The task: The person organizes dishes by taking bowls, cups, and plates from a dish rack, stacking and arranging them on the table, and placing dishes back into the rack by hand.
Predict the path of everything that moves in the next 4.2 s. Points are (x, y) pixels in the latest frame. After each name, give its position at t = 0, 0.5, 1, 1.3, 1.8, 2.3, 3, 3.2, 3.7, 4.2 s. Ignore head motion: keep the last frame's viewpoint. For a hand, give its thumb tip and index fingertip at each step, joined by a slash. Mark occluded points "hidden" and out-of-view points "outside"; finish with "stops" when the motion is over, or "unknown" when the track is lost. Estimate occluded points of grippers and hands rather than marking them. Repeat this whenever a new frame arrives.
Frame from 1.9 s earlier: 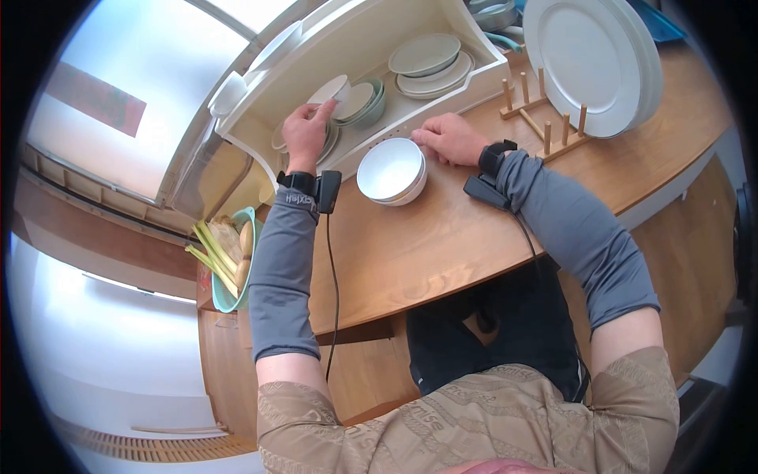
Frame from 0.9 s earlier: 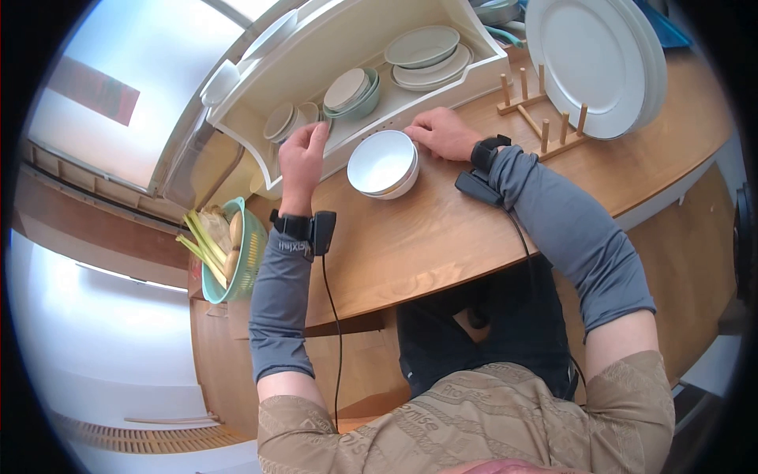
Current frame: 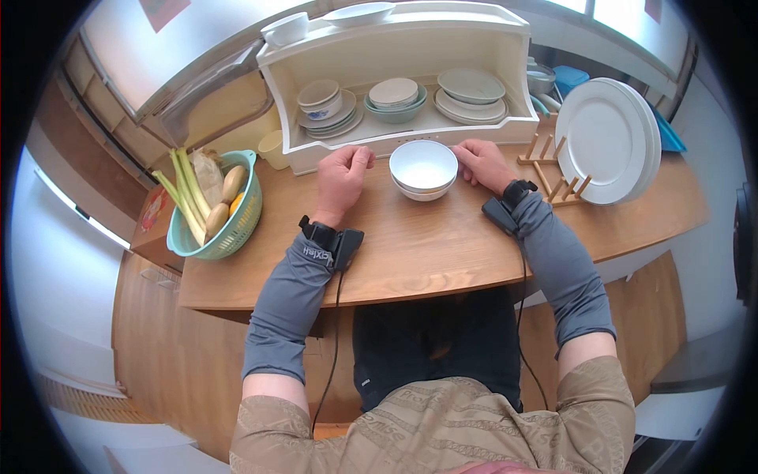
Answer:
white bowl with orange pattern: (423, 167) (423, 167) (423, 167) (423, 167) (423, 167) (426, 166) (390, 93) (394, 76) (404, 90) (420, 91)
left hand: (366, 150)/(371, 156) (375, 154)/(380, 161) (373, 155)/(378, 162) (372, 154)/(377, 161) (406, 189)/(402, 158) (412, 189)/(404, 168) (378, 101)/(364, 98) (388, 79)/(371, 80) (400, 93)/(381, 93) (394, 135)/(386, 121)

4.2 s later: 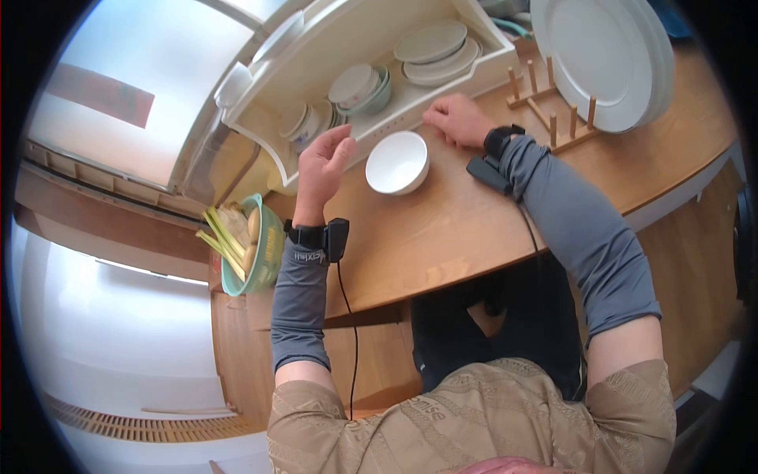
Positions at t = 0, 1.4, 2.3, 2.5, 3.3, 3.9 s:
white bowl with faint floral pattern: (397, 164) (321, 94) (345, 83) stops
left hand: (350, 140)/(343, 127) (318, 108)/(312, 108) (350, 99)/(336, 96) (351, 100)/(338, 95) (343, 141)/(342, 137) (374, 175)/(378, 175)

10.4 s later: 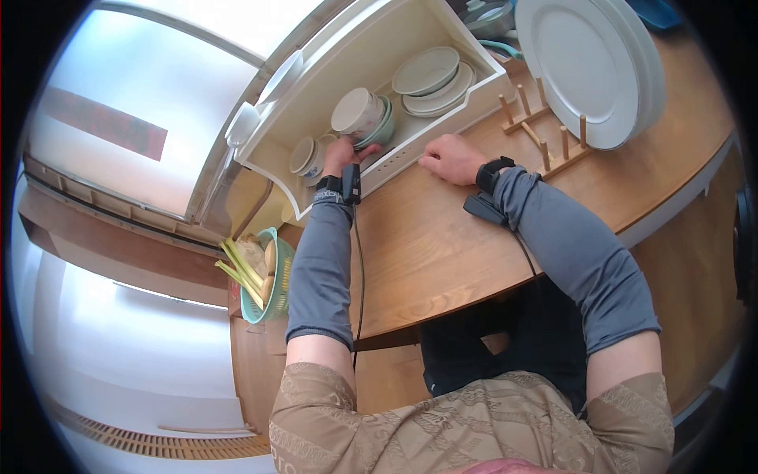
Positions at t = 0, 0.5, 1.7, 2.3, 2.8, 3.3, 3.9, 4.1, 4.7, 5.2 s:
white bowl with faint floral pattern: (353, 110) (344, 135) (395, 180) (395, 186) (385, 191) stops
stack of teal dishes with nested bowls: (370, 123) (367, 148) (410, 200) (411, 207) (402, 210) stops
shallow white dish: (282, 76) (282, 76) (282, 76) (282, 76) (282, 76) (282, 76) (284, 75) (285, 74) (256, 135) (340, 252)
left hand: (352, 134)/(358, 127) (347, 174)/(356, 155) (374, 207)/(388, 183) (365, 200)/(383, 201) (358, 201)/(373, 194) (299, 191)/(310, 183) (284, 90)/(262, 92) (287, 84)/(276, 94) (247, 174)/(251, 175) (340, 286)/(329, 279)
right hand: (421, 162)/(430, 165) (419, 125)/(419, 145) (412, 137)/(416, 153) (423, 158)/(429, 177) (414, 157)/(421, 176) (415, 155)/(428, 177) stops

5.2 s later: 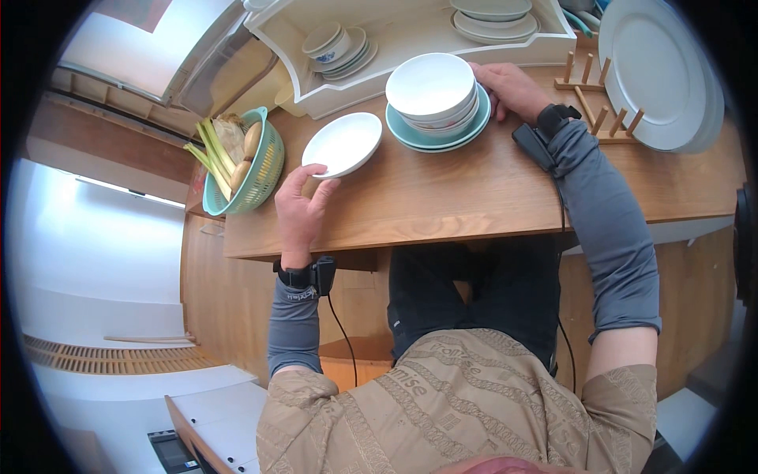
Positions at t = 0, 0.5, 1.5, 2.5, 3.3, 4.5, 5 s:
shallow white dish: (342, 145) (358, 140) (358, 140) (358, 140) (358, 140) (379, 173) (414, 187)
left hand: (335, 182)/(323, 171) (343, 183)/(326, 160) (212, 462)/(207, 464) (305, 167)/(308, 162) (306, 144)/(314, 148) (351, 151)/(361, 141) (378, 161)/(390, 146)
right hand: (467, 65)/(471, 92) (467, 66)/(469, 90) (474, 63)/(473, 85) (476, 61)/(472, 85) (482, 53)/(470, 83) (473, 74)/(464, 81) (467, 76)/(457, 79)

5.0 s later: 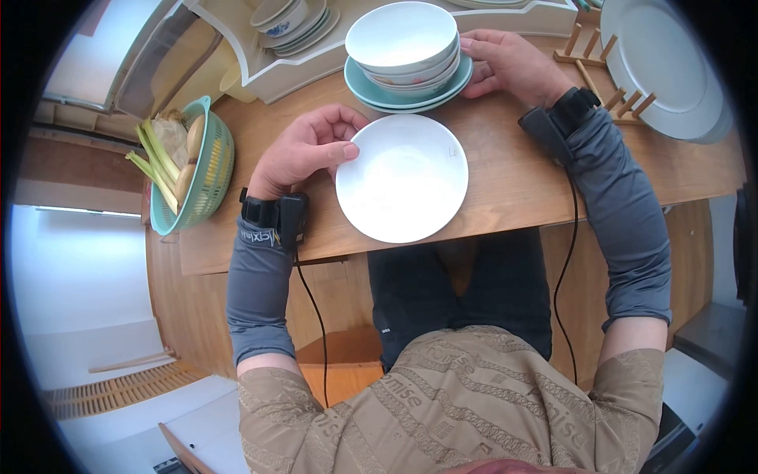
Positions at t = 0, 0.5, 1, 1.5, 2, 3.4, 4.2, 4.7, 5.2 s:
white bowl with faint floral pattern: (402, 38) (402, 38) (398, 35) (349, 52) (295, 84) (313, 83) (318, 84) (306, 82) (426, 11)
stack of teal dishes with nested bowls: (409, 73) (409, 73) (408, 68) (366, 78) (314, 105) (319, 118) stops
shallow white dish: (402, 178) (404, 176) (403, 177) (445, 161) (443, 80) (421, 84) stops
left hand: (355, 149)/(367, 128) (317, 90)/(336, 87) (345, 57)/(372, 58) (319, 76)/(335, 68) (272, 100)/(286, 84) (256, 86)/(285, 88) (263, 79)/(297, 87) (263, 80)/(294, 87) (266, 76)/(301, 86)
right hand: (464, 41)/(447, 45) (462, 92)/(464, 108) (442, 129)/(457, 143) (476, 113)/(474, 123) (489, 58)/(481, 65) (480, 6)/(475, 15) (319, 59)/(344, 61) (306, 38)/(322, 44) outside/(452, 4)

